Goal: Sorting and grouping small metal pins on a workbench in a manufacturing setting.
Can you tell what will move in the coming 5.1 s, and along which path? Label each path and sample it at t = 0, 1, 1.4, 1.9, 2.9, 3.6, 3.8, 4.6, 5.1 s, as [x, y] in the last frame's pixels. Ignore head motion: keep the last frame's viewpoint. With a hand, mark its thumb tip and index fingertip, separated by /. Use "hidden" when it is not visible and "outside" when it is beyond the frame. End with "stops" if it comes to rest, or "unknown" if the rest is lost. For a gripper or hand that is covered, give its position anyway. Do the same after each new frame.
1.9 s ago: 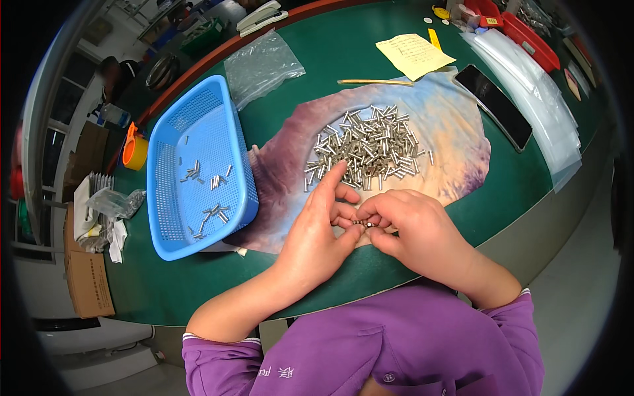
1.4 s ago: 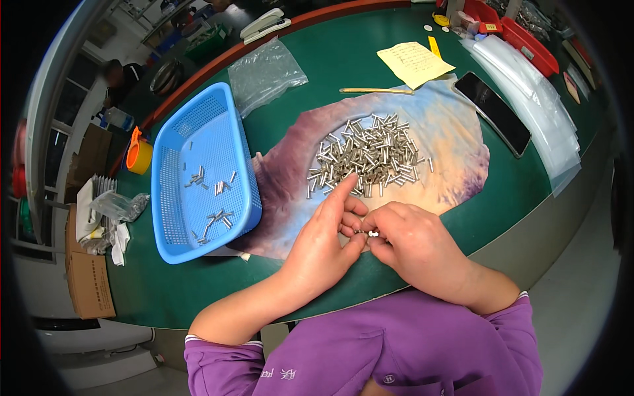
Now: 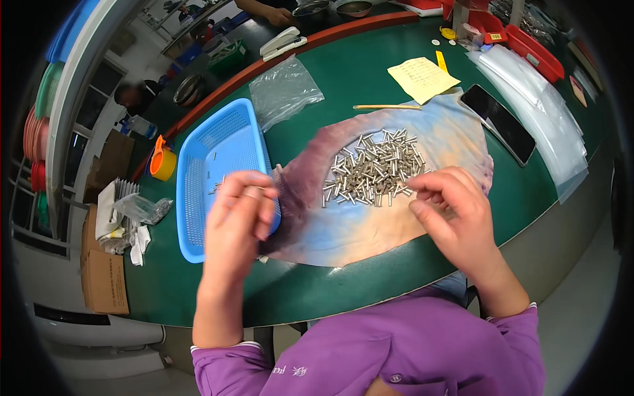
small bunch of metal pins: hidden [372, 216] [371, 222] [370, 226] [364, 230] [367, 229] [369, 231] [379, 232] [368, 235]
left hand: [258, 188]/[270, 183] [363, 232]/[371, 184] [363, 236]/[373, 193] [359, 235]/[371, 195] [364, 237]/[371, 200] [351, 246]/[353, 193] [365, 245]/[359, 188] [353, 244]/[354, 190] [338, 237]/[346, 192]
right hand: [412, 209]/[411, 187] [395, 224]/[392, 209] [396, 229]/[395, 220] [389, 239]/[389, 227] [390, 240]/[390, 231] [387, 243]/[379, 229] [386, 243]/[379, 229] [414, 226]/[401, 218] [405, 237]/[391, 235]

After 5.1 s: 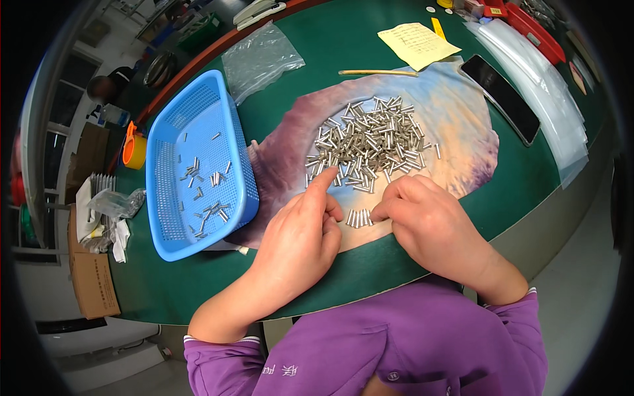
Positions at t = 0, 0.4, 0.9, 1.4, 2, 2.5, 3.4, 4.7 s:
small bunch of metal pins: [360, 218] [348, 216] [364, 217] [377, 211] [368, 215] [369, 215] [373, 220] [377, 198]
left hand: [325, 221]/[332, 169] [320, 216]/[325, 165] [338, 228]/[345, 173] [348, 228]/[354, 164] [358, 228]/[346, 158] [361, 226]/[354, 162] [362, 228]/[353, 158] [350, 205]/[352, 171]
right hand: [401, 218]/[385, 217] [388, 228]/[376, 221] [404, 213]/[397, 206] [402, 204]/[394, 190] [387, 218]/[383, 202] [385, 222]/[382, 208] [383, 228]/[382, 213] [403, 190]/[394, 180]

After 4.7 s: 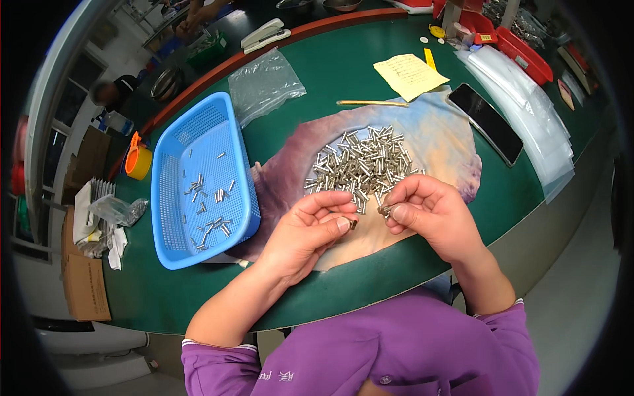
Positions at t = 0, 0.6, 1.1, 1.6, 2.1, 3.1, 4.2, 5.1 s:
small bunch of metal pins: [369, 217] [348, 239] hidden hidden hidden hidden hidden hidden
small bunch of metal pins: hidden hidden hidden hidden [351, 214] [350, 218] [356, 227] [359, 230]
left hand: [343, 223]/[346, 193] [341, 213]/[365, 217] [183, 169]/[189, 158] [341, 218]/[346, 176] [341, 229]/[340, 211] [349, 223]/[342, 205] [343, 242]/[341, 224] [337, 226]/[341, 215]
right hand: [393, 209]/[384, 200] [362, 238]/[360, 226] [411, 195]/[409, 182] [366, 212]/[363, 196] [373, 221]/[364, 208] [385, 222]/[391, 218] [372, 230]/[370, 216] [376, 239]/[374, 227]

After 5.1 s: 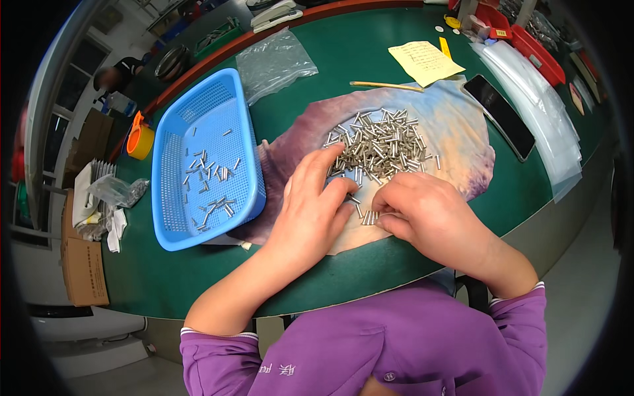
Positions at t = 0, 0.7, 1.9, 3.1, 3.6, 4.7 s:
small bunch of metal pins: [369, 216] [367, 217] [382, 215] [362, 219] [367, 219] [368, 221]
left hand: [346, 210]/[351, 200] [351, 231]/[342, 215] [349, 236]/[349, 218] [331, 228]/[340, 219] [355, 226]/[355, 196] [359, 236]/[359, 175]
right hand: [386, 225]/[385, 213] [374, 233]/[366, 205] [405, 222]/[404, 208] [395, 227]/[388, 207] [384, 220]/[380, 200] [380, 229]/[379, 213]

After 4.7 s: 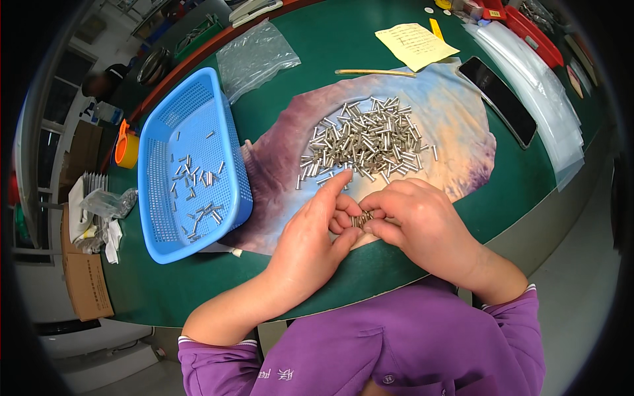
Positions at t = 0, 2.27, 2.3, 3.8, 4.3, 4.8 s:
small bunch of metal pins: [362, 219] [364, 232] [365, 231] hidden hidden hidden
small bunch of metal pins: hidden hidden hidden hidden [351, 202] [349, 219]
left hand: [353, 235]/[350, 171] [356, 236]/[350, 164] [356, 235]/[351, 166] [337, 210]/[327, 162] [343, 216]/[340, 194] [335, 216]/[335, 205]
right hand: [375, 227]/[373, 211] [373, 241]/[362, 228] [374, 240]/[363, 228] [356, 205]/[340, 190] [373, 193]/[363, 183] [377, 201]/[367, 193]

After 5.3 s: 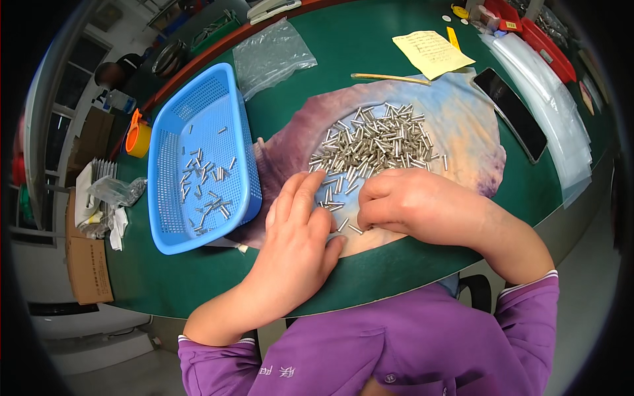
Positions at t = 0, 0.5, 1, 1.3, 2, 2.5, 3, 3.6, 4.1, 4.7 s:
small bunch of metal pins: [350, 227] [358, 228] [363, 224] stops
a few metal pins: hidden hidden hidden [323, 205] [319, 208] [328, 209] [325, 208] [336, 214] [347, 221] [347, 221]
left hand: [336, 239]/[326, 225] [355, 239]/[341, 218] [350, 230]/[336, 210] [323, 215]/[319, 201] [322, 212]/[313, 202] [321, 218]/[314, 205] [319, 217]/[308, 206] [314, 226]/[319, 210] [331, 235]/[326, 218] [319, 226]/[324, 210]
right hand: [381, 227]/[372, 223] [372, 232]/[352, 219] [373, 208]/[357, 197] [354, 205]/[341, 196] [356, 191]/[355, 184] [356, 194]/[357, 189] [347, 204]/[352, 199] [355, 201]/[328, 198] [416, 240]/[394, 231] [426, 247]/[410, 238]

